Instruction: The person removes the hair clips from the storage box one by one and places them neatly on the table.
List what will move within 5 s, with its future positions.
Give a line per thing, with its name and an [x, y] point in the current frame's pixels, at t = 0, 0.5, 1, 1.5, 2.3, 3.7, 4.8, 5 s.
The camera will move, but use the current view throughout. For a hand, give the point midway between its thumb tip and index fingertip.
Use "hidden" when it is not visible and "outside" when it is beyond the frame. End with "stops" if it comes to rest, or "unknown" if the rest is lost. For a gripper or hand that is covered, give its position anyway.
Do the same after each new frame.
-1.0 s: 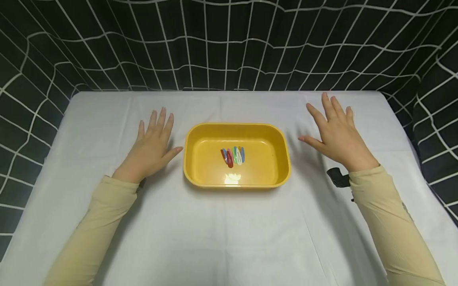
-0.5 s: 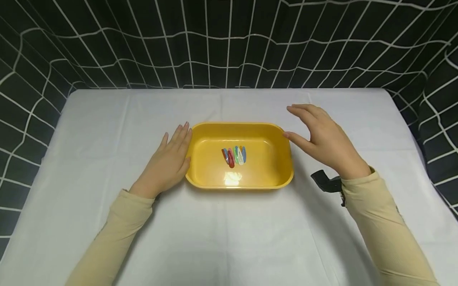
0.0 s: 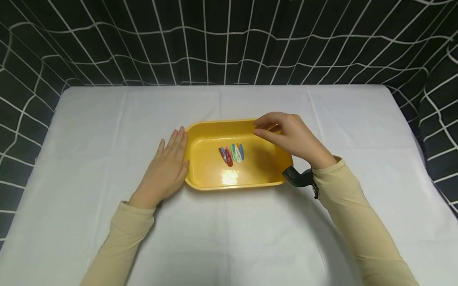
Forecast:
white hair clip: [238, 155] [238, 155] [238, 155] [239, 155] [244, 154] [260, 139] [294, 136] [296, 138]
right hand: [262, 131] [250, 134] [252, 148] [252, 153] [253, 152] [268, 138] [299, 136] [300, 138]

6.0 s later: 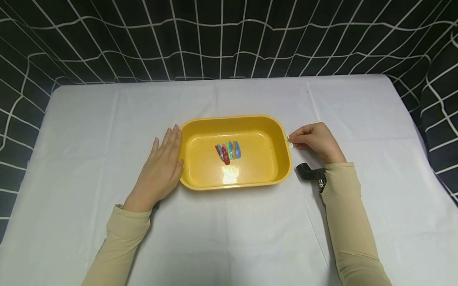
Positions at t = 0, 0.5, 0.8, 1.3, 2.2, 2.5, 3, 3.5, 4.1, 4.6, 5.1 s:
right hand: [294, 139] [296, 139] [296, 138] [298, 136] [297, 129] [294, 130] [287, 134] [277, 134] [259, 133] [248, 135] [247, 139]

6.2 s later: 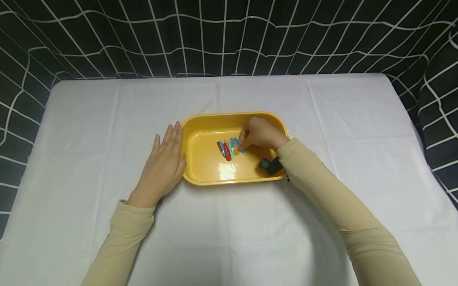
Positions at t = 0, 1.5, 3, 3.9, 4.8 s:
blue hair clip: [240, 146] [243, 139] [272, 128] [291, 125] [296, 135]
right hand: [250, 147] [252, 138] [278, 129] [295, 127] [300, 136]

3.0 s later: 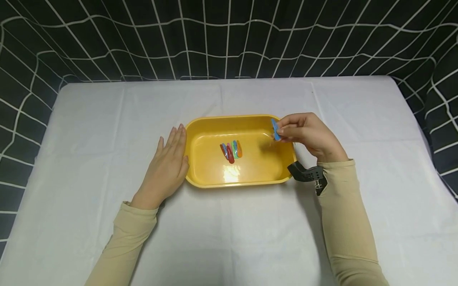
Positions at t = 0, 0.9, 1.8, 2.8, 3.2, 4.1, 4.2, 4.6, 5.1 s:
blue hair clip: [276, 130] [294, 128] [299, 138] stops
right hand: [281, 132] [298, 130] [304, 139] [304, 141] [305, 141] [309, 139] [309, 138] [311, 136] [309, 133]

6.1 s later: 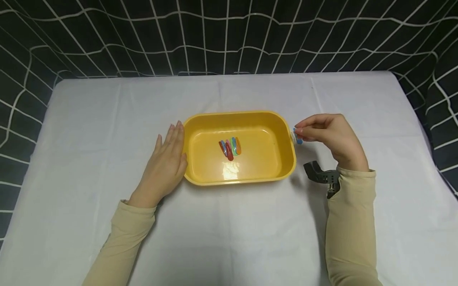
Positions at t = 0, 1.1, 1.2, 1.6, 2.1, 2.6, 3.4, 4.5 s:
right hand: [299, 131] [267, 131] [263, 132] [254, 133] [250, 137] [249, 141] [249, 146] [251, 146]

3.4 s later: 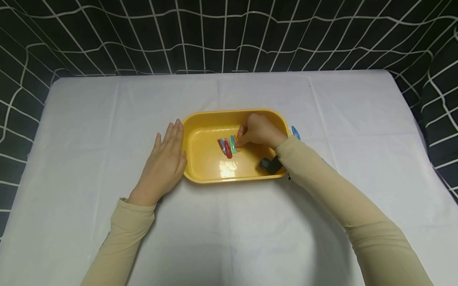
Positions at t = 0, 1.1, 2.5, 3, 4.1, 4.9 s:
orange hair clip: [238, 144] [239, 142] [253, 130] [263, 127] [279, 122] [293, 117]
right hand: [248, 144] [249, 144] [261, 131] [270, 129] [284, 124] [298, 120]

